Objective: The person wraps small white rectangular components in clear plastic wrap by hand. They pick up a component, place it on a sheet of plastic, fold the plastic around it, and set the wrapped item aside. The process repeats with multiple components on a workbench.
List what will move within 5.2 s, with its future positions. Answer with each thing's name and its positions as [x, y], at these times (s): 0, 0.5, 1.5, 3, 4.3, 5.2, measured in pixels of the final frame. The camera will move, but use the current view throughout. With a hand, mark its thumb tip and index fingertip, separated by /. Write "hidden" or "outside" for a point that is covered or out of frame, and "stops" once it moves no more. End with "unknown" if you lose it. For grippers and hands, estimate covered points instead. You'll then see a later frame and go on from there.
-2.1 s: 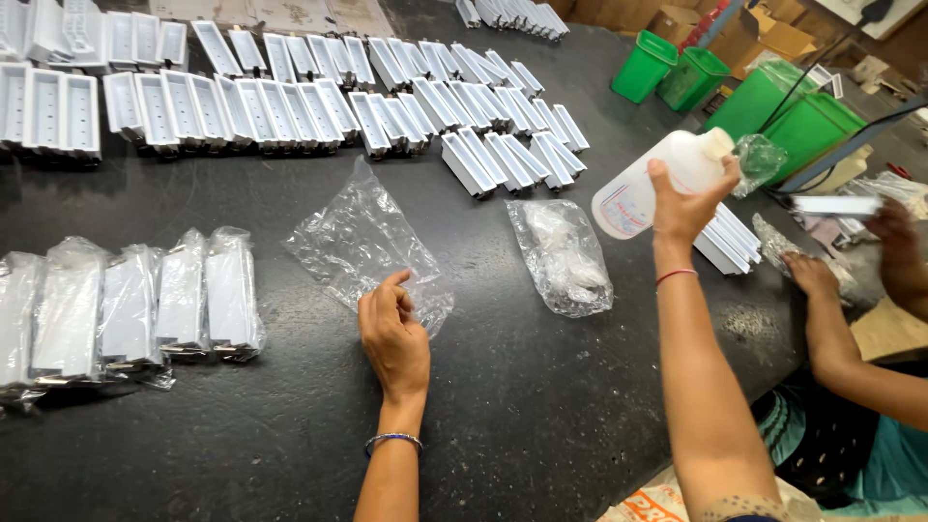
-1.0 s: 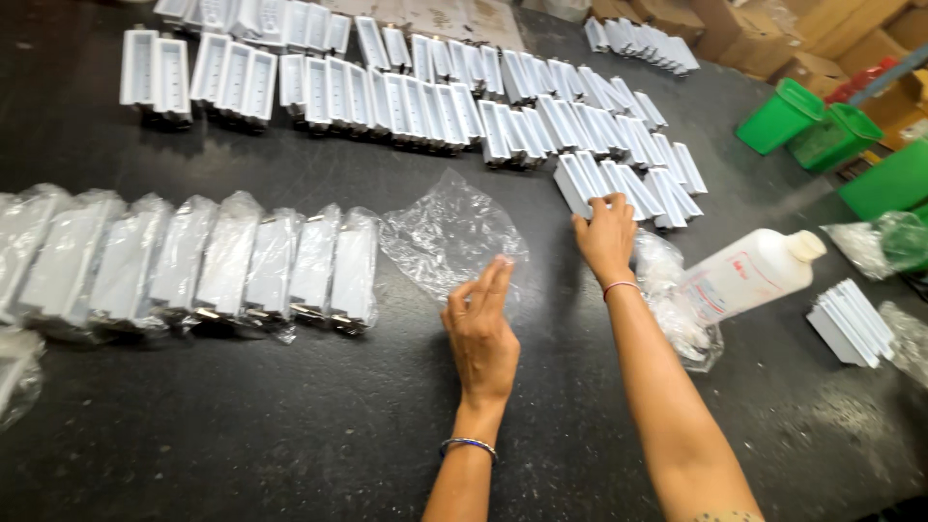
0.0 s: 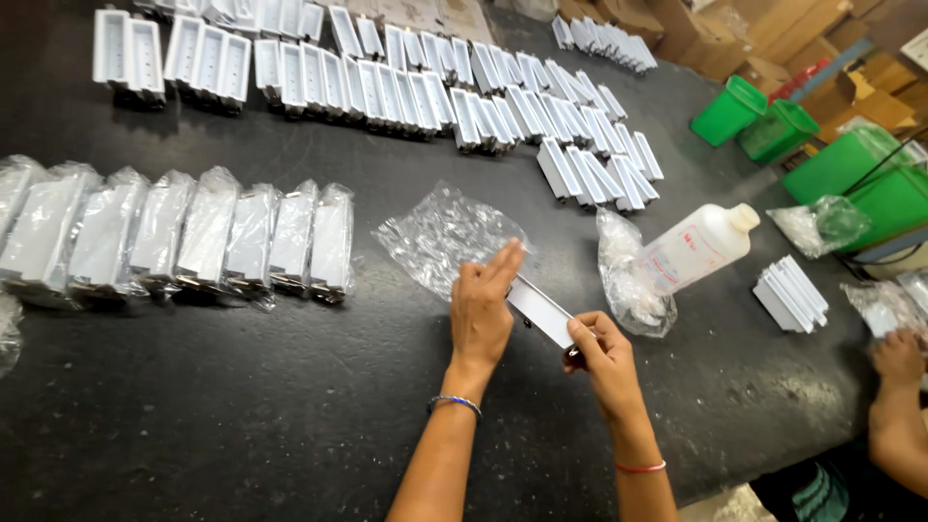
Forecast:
clear plastic sheet: [447, 242] [500, 261] [522, 293] [528, 289] [513, 282] [503, 298]
white rectangular component: [541, 312] [520, 270] [501, 286] [497, 276] [497, 276] [504, 315]
left hand: [498, 289]/[521, 249] [543, 304]/[569, 283] [454, 266]/[434, 249] [488, 287]/[461, 254] [467, 266]/[449, 247] [497, 285]/[464, 256]
right hand: [577, 326]/[571, 333] [546, 305]/[536, 292] [533, 318]/[528, 324] [508, 328]/[508, 312] [479, 304]/[512, 274] [548, 294]/[552, 272]

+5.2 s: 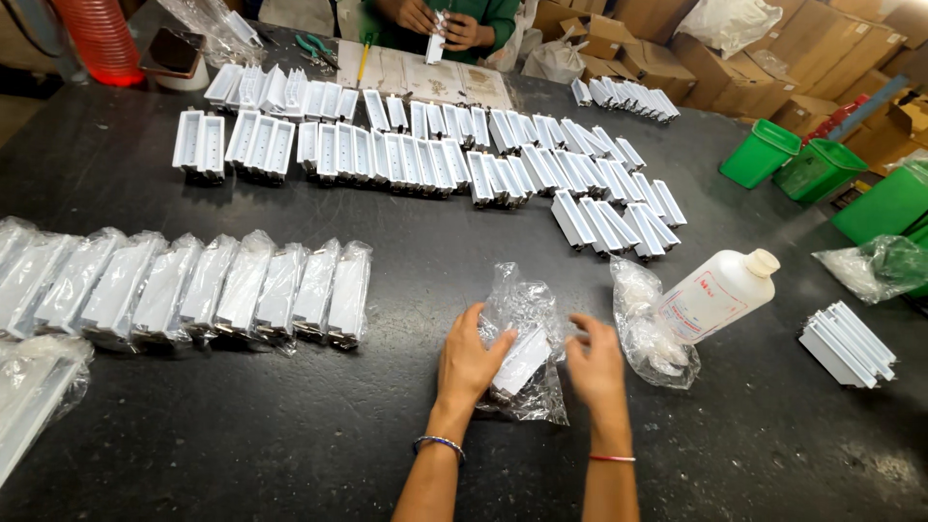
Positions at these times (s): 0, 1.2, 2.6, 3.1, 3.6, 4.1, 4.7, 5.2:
clear plastic sheet: [519, 345] [474, 360] [513, 323] [510, 336] [501, 319] [528, 338] [517, 347] [521, 356]
white rectangular component: [521, 362] [488, 380] [506, 359] [498, 377] [474, 348] [483, 360] [486, 365] [486, 368]
left hand: [512, 332]/[480, 303] [433, 286]/[433, 286] [499, 316]/[504, 305] [515, 332]/[508, 307] [487, 329]/[487, 298] [502, 346]/[505, 317] [523, 348]/[501, 326] [510, 356]/[503, 337]
right hand: [567, 341]/[571, 319] [494, 350]/[487, 327] [526, 328]/[520, 312] [522, 338]/[515, 316] [528, 334]/[554, 296] [600, 314]/[594, 304] [525, 345]/[521, 324] [533, 355]/[523, 333]

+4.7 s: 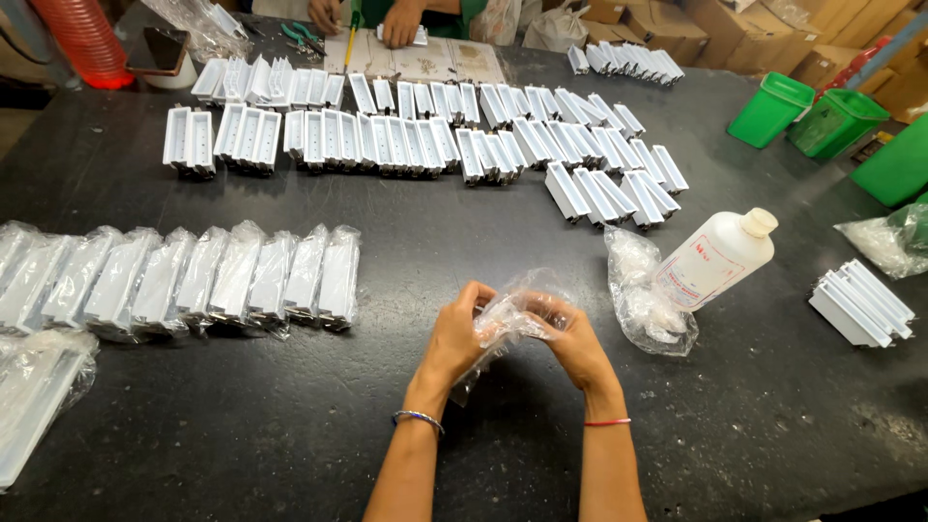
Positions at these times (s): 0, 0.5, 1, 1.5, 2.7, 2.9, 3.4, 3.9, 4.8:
clear plastic sheet: [513, 322] [518, 331] [517, 316] [522, 306] [545, 334] [542, 336] [540, 332] [532, 333] [510, 344]
white rectangular component: [483, 341] [484, 344] [484, 345] [489, 330] [511, 350] [509, 353] [509, 357] [512, 353] [502, 354]
left hand: [517, 323]/[497, 302] [506, 331]/[499, 313] [512, 325]/[495, 319] [520, 316]/[495, 321] [536, 334]/[540, 302] [532, 334]/[531, 310] [532, 315]/[527, 308] [538, 326]/[529, 312] [502, 322]/[510, 317]
right hand: [522, 320]/[518, 300] [530, 329]/[520, 308] [524, 315]/[515, 300] [518, 313]/[514, 303] [539, 335]/[542, 316] [538, 328]/[548, 315] [570, 309]/[556, 301] [541, 350]/[540, 298] [521, 336]/[519, 306]

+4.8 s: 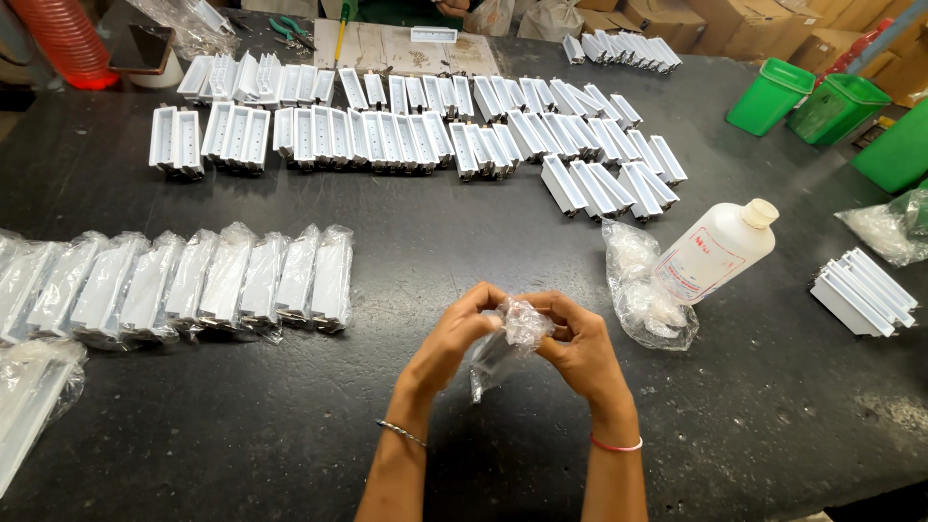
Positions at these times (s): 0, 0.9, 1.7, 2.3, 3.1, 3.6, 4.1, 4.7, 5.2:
clear plastic sheet: [508, 342] [510, 345] [505, 345] [503, 346] [538, 274] [212, 345] [105, 354] [77, 420] [77, 420]
white rectangular component: [500, 352] [501, 358] [500, 356] [502, 354] [534, 277] [198, 364] [92, 374] [75, 421] [75, 421]
left hand: [499, 320]/[507, 315] [507, 326]/[505, 314] [511, 334]/[510, 318] [504, 309]/[504, 309] [539, 289]/[519, 262] [222, 358]/[184, 339] [156, 358]/[97, 325] [233, 487]/[174, 450] [206, 514]/[167, 494]
right hand: [519, 333]/[516, 303] [539, 341]/[535, 319] [525, 331]/[521, 308] [527, 335]/[521, 316] [581, 248]/[569, 254] [558, 254]/[551, 259] [553, 265]/[545, 268] [539, 270]/[538, 277] [547, 269]/[544, 277]

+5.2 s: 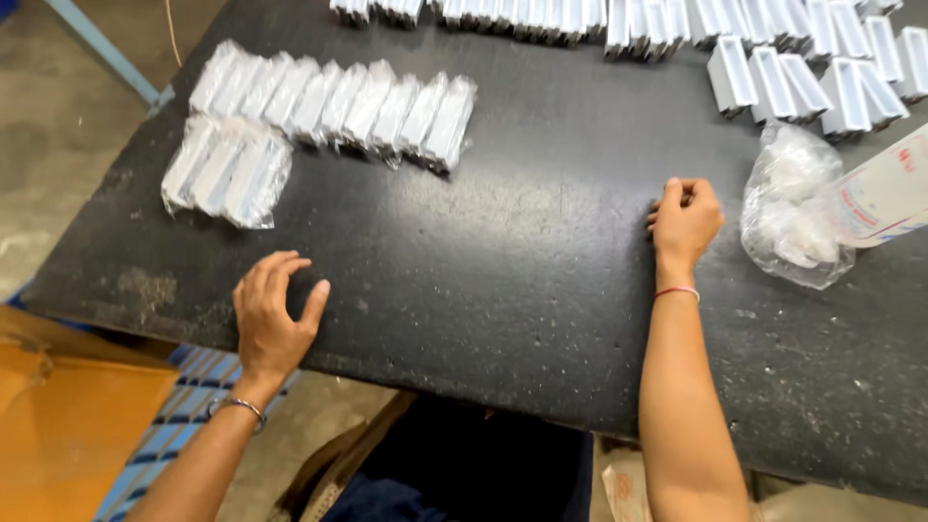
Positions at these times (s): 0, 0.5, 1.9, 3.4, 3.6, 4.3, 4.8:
clear plastic sheet: [795, 236] [795, 236] [779, 243] [581, 211] [600, 209] [588, 193] [585, 196]
left hand: [324, 285]/[302, 261] [313, 285]/[297, 268] [324, 292]/[317, 279] [585, 209]/[577, 179] [582, 214]/[581, 212] [558, 183]/[552, 176] [544, 185]/[545, 170]
right hand: [672, 178]/[667, 188] [664, 165]/[659, 177] [785, 254]/[806, 248] [629, 198]/[632, 199] [676, 192]/[671, 202] [677, 190]/[671, 199] [624, 225]/[662, 176]

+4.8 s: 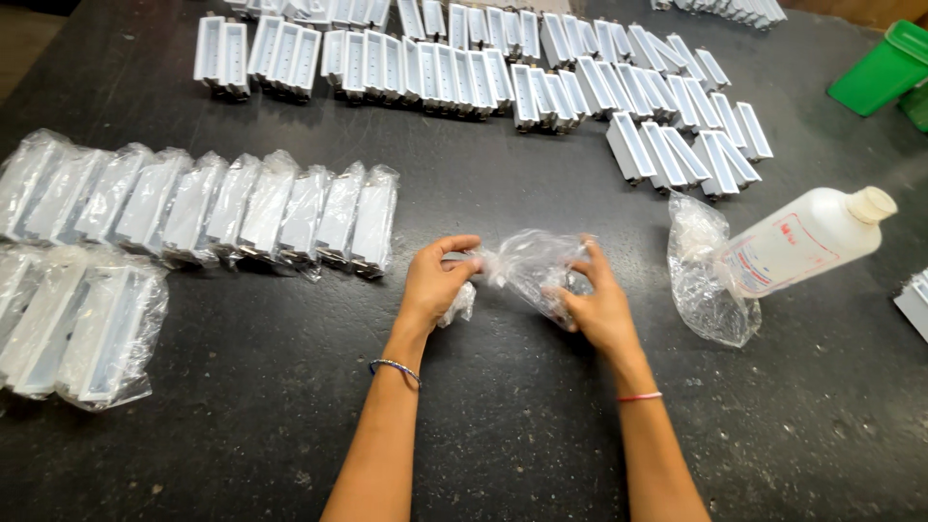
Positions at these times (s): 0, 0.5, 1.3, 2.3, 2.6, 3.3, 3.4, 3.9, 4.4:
clear plastic sheet: [522, 270] [530, 270] [525, 264] [490, 243] [483, 237] [500, 229] [495, 232] [483, 237] [491, 244]
white rectangular component: [629, 148] [629, 148] [629, 148] [629, 148] [629, 148] [633, 147] [630, 153] [638, 234] [547, 272]
left hand: [477, 261]/[475, 242] [504, 274]/[481, 237] [469, 259]/[457, 259] [535, 293]/[529, 281] [494, 275]/[492, 266] [506, 273]/[531, 236] [507, 273]/[526, 233] [504, 270]/[520, 232] [505, 298]/[523, 244]
right hand: [560, 291]/[586, 240] [602, 275]/[595, 238] [558, 308]/[580, 237] [531, 312]/[558, 240] [555, 289]/[548, 276] [635, 177]/[653, 167] [640, 181]/[648, 176] [682, 255]/[667, 257] [558, 274]/[557, 276]

